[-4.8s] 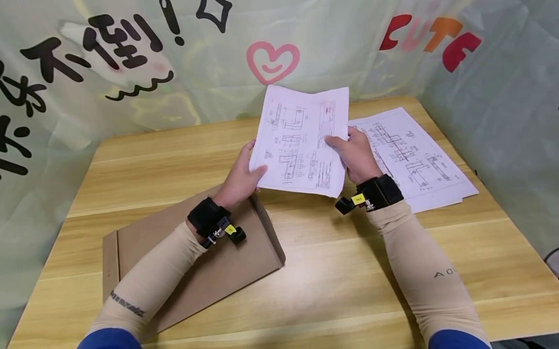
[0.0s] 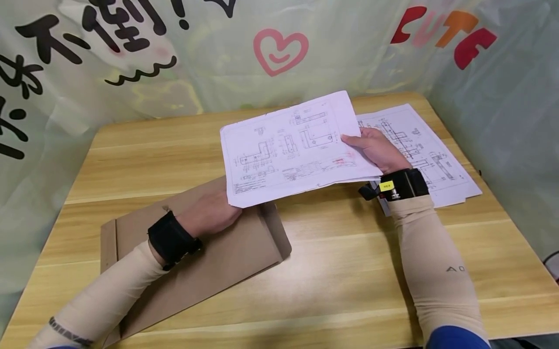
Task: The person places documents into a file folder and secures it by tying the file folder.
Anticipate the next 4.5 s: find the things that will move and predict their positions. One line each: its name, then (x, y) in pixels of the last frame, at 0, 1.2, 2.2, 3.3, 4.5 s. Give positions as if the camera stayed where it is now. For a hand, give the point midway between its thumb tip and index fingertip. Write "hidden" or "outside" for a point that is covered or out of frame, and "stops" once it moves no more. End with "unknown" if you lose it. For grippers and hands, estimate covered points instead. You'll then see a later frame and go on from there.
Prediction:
brown paper file folder: (190, 246) (179, 244) (183, 244) (182, 242) (186, 240)
technical drawing sheets with red stamp: (297, 149) (308, 171) (302, 173) (295, 175) (289, 176)
left hand: (262, 192) (240, 189) (252, 198) (246, 196) (249, 193)
right hand: (348, 136) (358, 145) (346, 143) (330, 148) (315, 154)

